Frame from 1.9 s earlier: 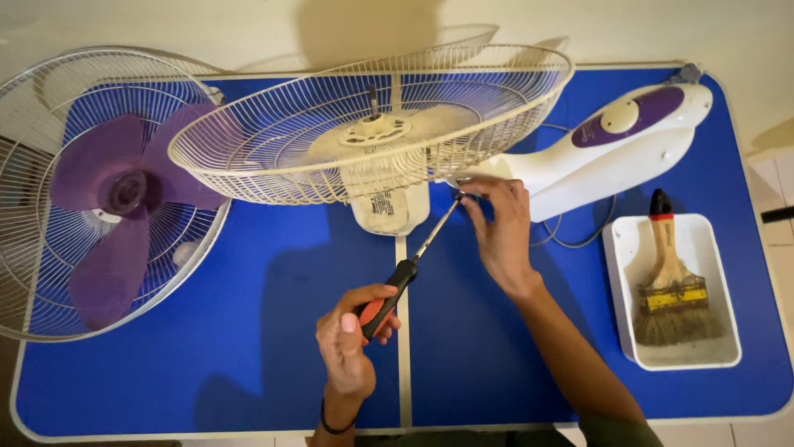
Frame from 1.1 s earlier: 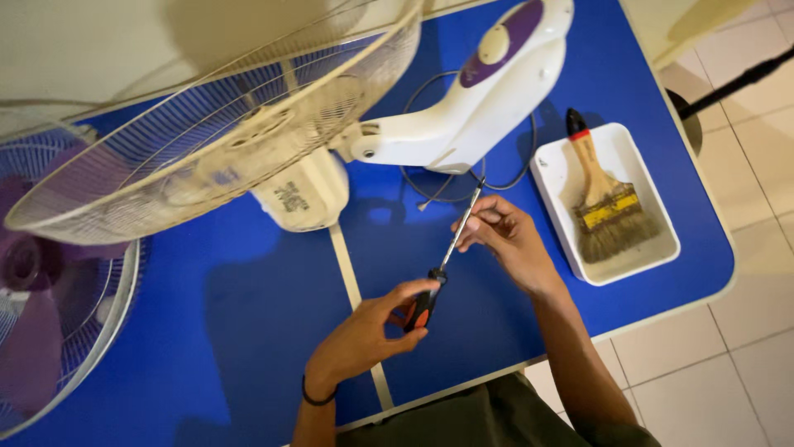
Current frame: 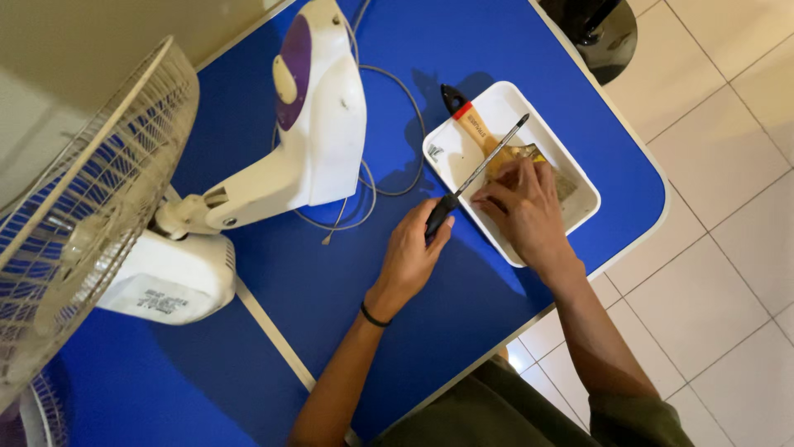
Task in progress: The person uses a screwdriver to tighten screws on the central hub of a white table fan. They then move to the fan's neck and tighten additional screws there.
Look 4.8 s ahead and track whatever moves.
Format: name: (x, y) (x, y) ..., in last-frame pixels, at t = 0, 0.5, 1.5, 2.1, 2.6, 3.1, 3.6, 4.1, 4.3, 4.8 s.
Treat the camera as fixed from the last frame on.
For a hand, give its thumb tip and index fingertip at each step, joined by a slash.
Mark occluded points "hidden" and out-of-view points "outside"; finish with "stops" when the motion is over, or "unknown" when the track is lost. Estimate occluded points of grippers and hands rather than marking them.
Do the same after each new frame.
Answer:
black and red screwdriver: (455, 196) (457, 193) (441, 180) (411, 190) (411, 222) (428, 273) (414, 282) (409, 274) stops
white and purple fan body with rear grille: (161, 217) (161, 217) (161, 217) (176, 216) (155, 237) (133, 270) (113, 278) (107, 277) (102, 283) (91, 299)
left hand: (452, 219)/(442, 205) (453, 219)/(444, 204) (396, 210)/(385, 181) (363, 177)/(284, 106) (347, 223)/(264, 164) (340, 296)/(259, 249) (318, 302)/(233, 262) (312, 294)/(223, 253) (312, 295)/(214, 264) (310, 307)/(244, 298)
right hand: (476, 207)/(481, 196) (476, 204)/(474, 191) (436, 204)/(428, 181) (416, 207)/(401, 185) (419, 241)/(402, 219) (443, 284)/(435, 262) (432, 291)/(420, 273) (427, 282)/(416, 265) stops

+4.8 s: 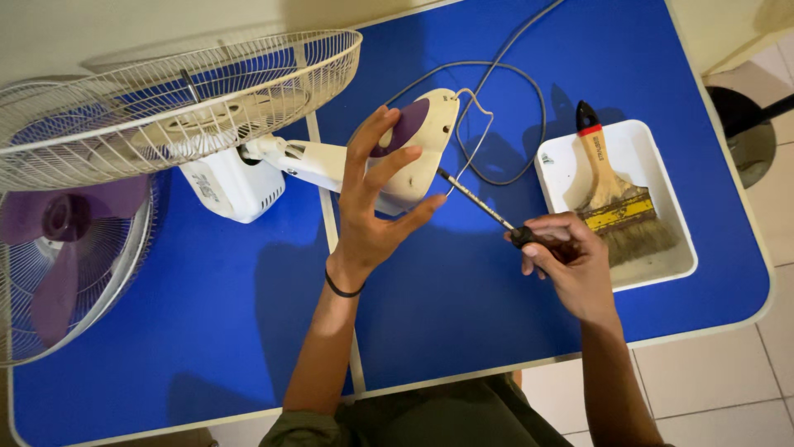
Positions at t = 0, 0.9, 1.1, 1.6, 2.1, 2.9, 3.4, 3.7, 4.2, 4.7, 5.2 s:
black and red screwdriver: (514, 231) (522, 220) (524, 215) (535, 204) (543, 205) (542, 203) (551, 198) (549, 196) (547, 201) stops
left hand: (442, 198)/(415, 152) (429, 180)/(397, 103) (430, 179)/(396, 100) (443, 188)/(396, 109) (436, 182)/(415, 142) (433, 183)/(414, 143) (434, 185)/(415, 143) (433, 184)/(415, 144) (434, 186)/(415, 147) (432, 188)/(415, 148) (438, 199)/(415, 149)
right hand: (525, 243)/(531, 225) (536, 232)/(540, 213) (539, 227)/(542, 205) (547, 222)/(555, 197) (543, 225)/(564, 198) (567, 225)/(570, 196) (611, 191)/(610, 211) (598, 214)/(605, 206) (617, 201)/(596, 207) (597, 208)/(591, 208) (622, 205)/(595, 214)

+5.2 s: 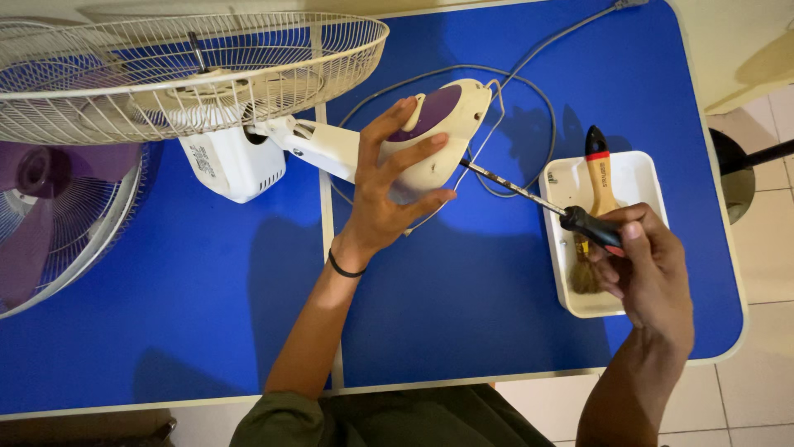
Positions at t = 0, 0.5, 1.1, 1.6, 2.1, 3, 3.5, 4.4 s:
black and red screwdriver: (562, 214) (565, 213) (562, 216) (560, 220) (565, 226) (558, 224) (557, 232) (561, 219)
left hand: (458, 197)/(443, 144) (457, 190)/(446, 141) (524, 230)/(526, 203) (519, 203)/(524, 192) (516, 202)/(516, 193) (505, 200)/(508, 190) (504, 196)/(502, 192) (497, 192)/(496, 186)
right hand: (634, 221)/(605, 227) (589, 247)/(619, 238) (607, 242)/(634, 235) (626, 236)/(619, 221) (615, 254)/(632, 235) (634, 266)/(619, 237) (587, 273)/(609, 257) (608, 262)/(629, 238)

